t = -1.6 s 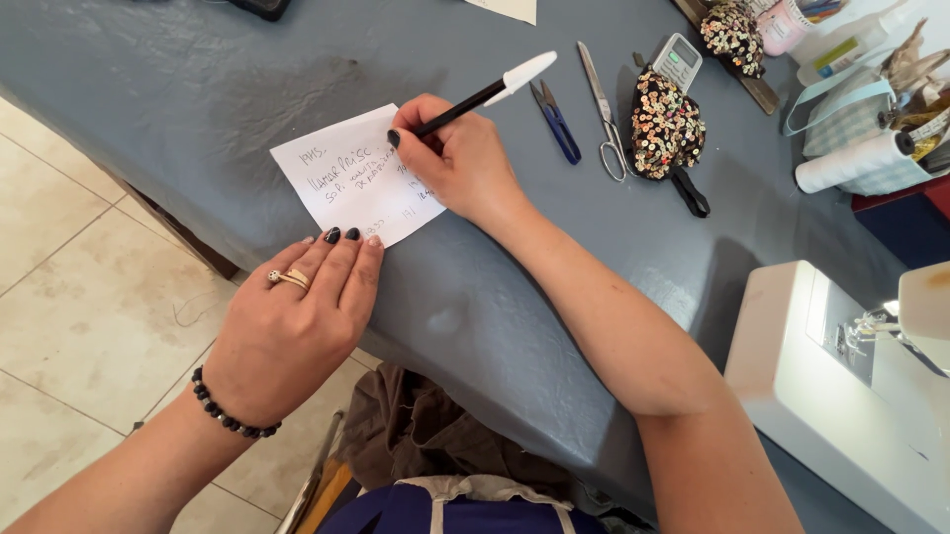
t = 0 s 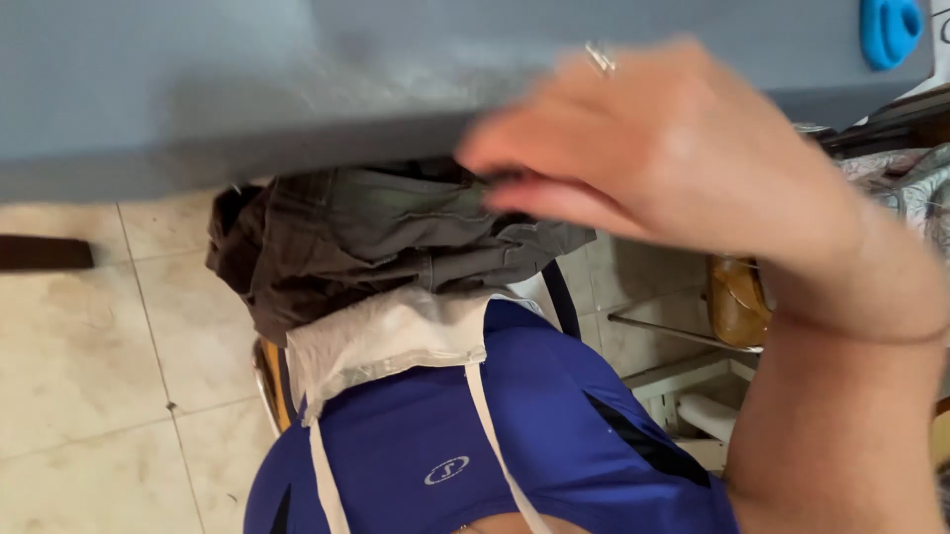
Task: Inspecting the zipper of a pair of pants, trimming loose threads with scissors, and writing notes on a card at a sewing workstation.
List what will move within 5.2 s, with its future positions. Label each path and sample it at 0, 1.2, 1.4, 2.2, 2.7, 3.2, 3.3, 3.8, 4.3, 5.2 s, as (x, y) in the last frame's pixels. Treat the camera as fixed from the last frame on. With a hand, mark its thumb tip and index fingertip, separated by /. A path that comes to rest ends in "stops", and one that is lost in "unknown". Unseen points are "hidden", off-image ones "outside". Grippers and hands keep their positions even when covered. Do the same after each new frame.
gray-brown pants: (378, 237) (392, 195) (398, 186) (409, 178) (395, 225) (393, 194) (387, 199) (390, 199) (394, 212) (395, 209)
right hand: (473, 207)/(490, 157) (587, 286)/(583, 295) (580, 299)/(581, 299) (573, 289)/(577, 288) (562, 329)/(527, 309) (563, 214)/(559, 201) (564, 220)/(559, 202) (570, 228)/(562, 237) (561, 237)/(563, 253) (530, 279)/(525, 276)

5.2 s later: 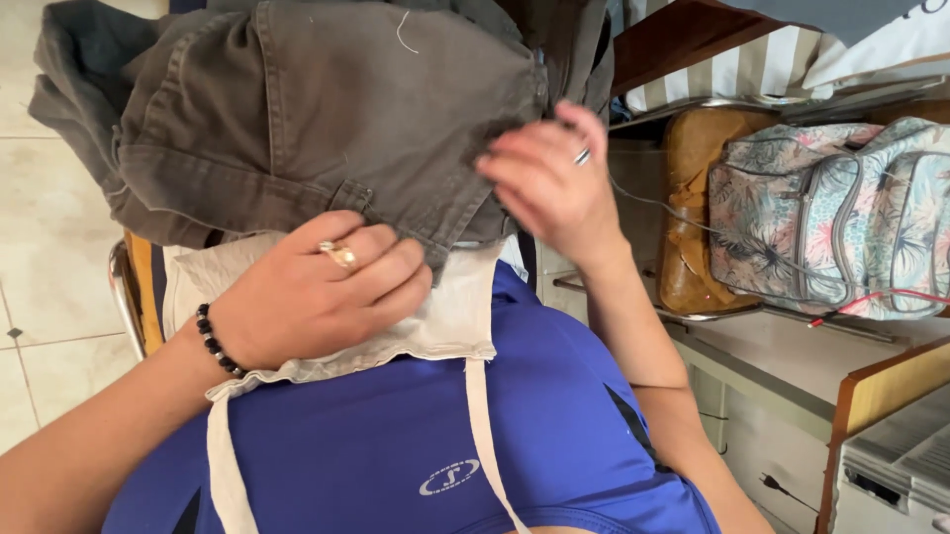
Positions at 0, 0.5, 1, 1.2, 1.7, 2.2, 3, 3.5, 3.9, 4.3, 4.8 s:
gray-brown pants: (334, 126) (343, 99) (310, 99) (310, 108) (302, 112) stops
left hand: (410, 269)/(413, 269) (313, 175)/(315, 173) (360, 153)/(363, 117) (363, 166)/(368, 132) (381, 191)/(380, 142) (381, 190)/(389, 152) (372, 181)/(378, 136) (374, 184)/(381, 141) (384, 203)/(380, 146) (385, 203)/(380, 146) (360, 168)/(375, 131)
right hand: (489, 171)/(484, 160) (429, 190)/(432, 187) (426, 193)/(418, 181) (413, 171)/(415, 149) (423, 187)/(430, 187) (413, 171)/(417, 170) (414, 177)/(410, 173) (435, 210)/(440, 204) (404, 181)/(406, 175) (430, 183)/(431, 178) (420, 201)/(418, 168)

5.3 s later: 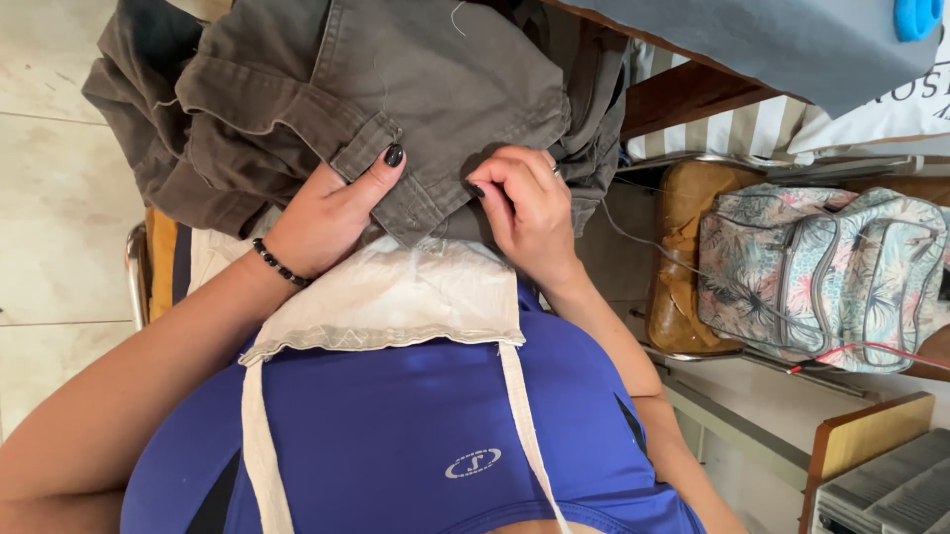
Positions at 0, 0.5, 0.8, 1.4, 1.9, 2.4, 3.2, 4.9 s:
gray-brown pants: (368, 113) (376, 103) (395, 95) (429, 111) (401, 84) (390, 95) (371, 89) (408, 106)
blue-handled scissors: (916, 15) (916, 15) (916, 15) (907, 17) (903, 18) (780, 95) (544, 242) hidden
left hand: (397, 161)/(417, 153) (451, 203)/(455, 185) (450, 177)/(446, 186) (395, 191)/(426, 182) (417, 169)/(434, 175) (403, 154)/(428, 163) (401, 152)/(431, 161) (369, 125)/(389, 132)
right hand: (477, 180)/(473, 178) (483, 191)/(476, 190) (492, 199)/(487, 205) outside (873, 48)/(885, 37) unknown

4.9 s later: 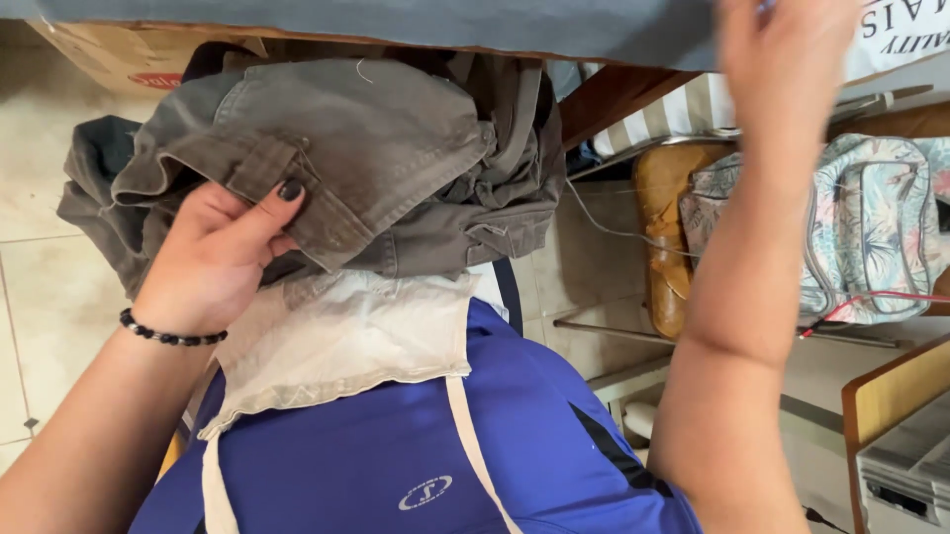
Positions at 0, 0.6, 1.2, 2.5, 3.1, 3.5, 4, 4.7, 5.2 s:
gray-brown pants: (327, 163) (318, 164) (342, 167) (289, 179) (274, 187) (270, 189) (275, 193) (317, 186) (314, 180)
left hand: (292, 189)/(315, 190) (297, 248)/(308, 216) (285, 254)/(275, 280) (320, 246)/(320, 211) (318, 246)/(308, 208) (315, 246)/(305, 206) (316, 251)/(314, 207) (312, 294)/(344, 298) (407, 257)/(412, 212)

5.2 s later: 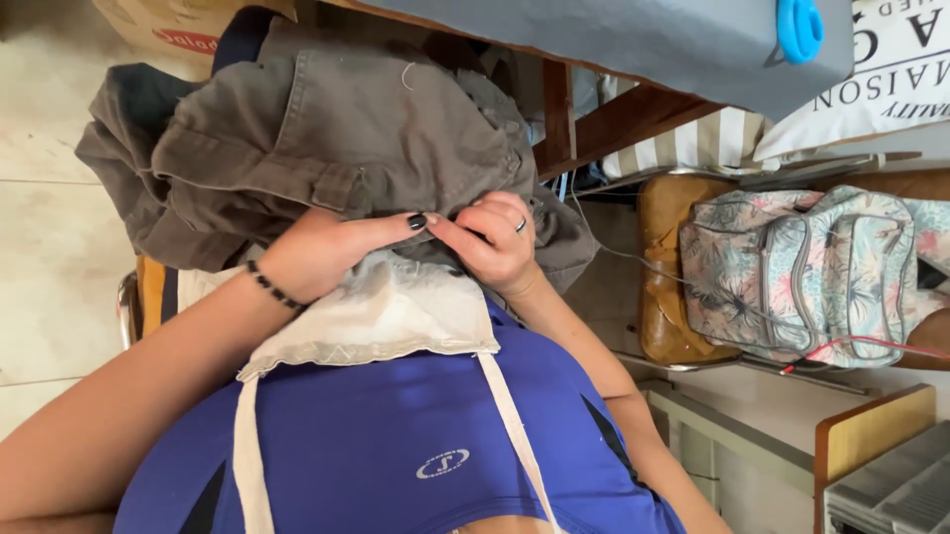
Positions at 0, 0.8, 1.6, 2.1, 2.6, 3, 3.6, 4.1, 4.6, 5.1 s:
gray-brown pants: (341, 151) (336, 160) (348, 174) (357, 163) (350, 153) stops
left hand: (420, 239)/(429, 198) (422, 231)/(413, 212) (418, 217)/(417, 200) (413, 213)/(417, 196) (350, 221)/(356, 186) (308, 215)/(329, 211) (349, 231)/(358, 213) (340, 229)/(350, 212) (341, 231)/(354, 212) (362, 259)/(316, 205)
right hand: (436, 216)/(431, 220) (450, 198)/(450, 192) (470, 181)/(465, 186) (476, 187)/(474, 183) (470, 198)/(487, 164) (470, 196)/(498, 153) (483, 192)/(529, 137) (524, 175)/(536, 139) (516, 181)/(532, 148) (431, 186)/(414, 172)

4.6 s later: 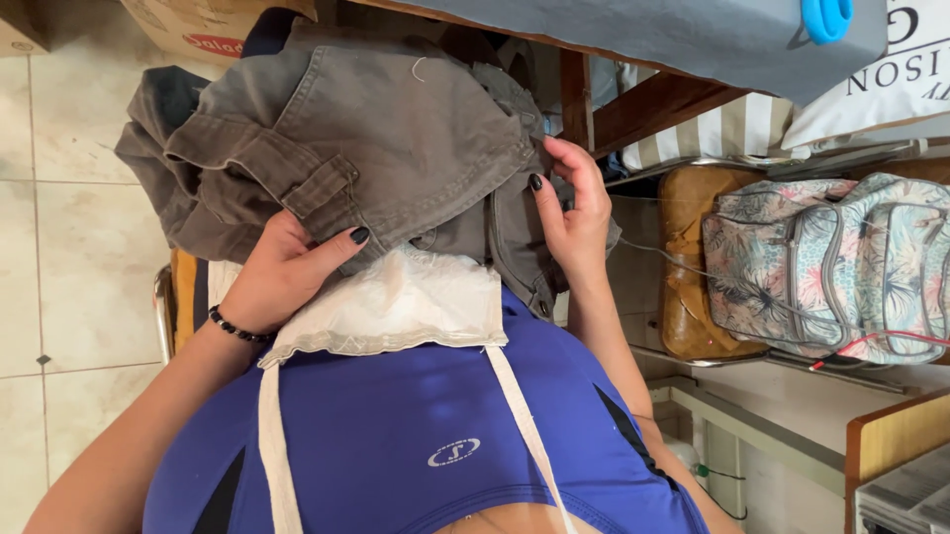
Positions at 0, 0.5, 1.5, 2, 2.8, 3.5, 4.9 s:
gray-brown pants: (368, 154) (366, 157) (370, 160) (372, 156) (369, 146) (420, 171) (425, 184)
left hand: (361, 229)/(373, 211) (380, 257)/(335, 205) (352, 115)/(340, 150) (359, 128)/(353, 129) (394, 236)/(406, 233) (486, 316)/(503, 314) (480, 319)/(475, 331)
right hand: (534, 177)/(549, 144) (448, 185)/(432, 171) (455, 159)/(437, 151) (457, 184)/(451, 154) (488, 141)/(509, 112) (548, 320)/(535, 295) (536, 347)/(510, 343)

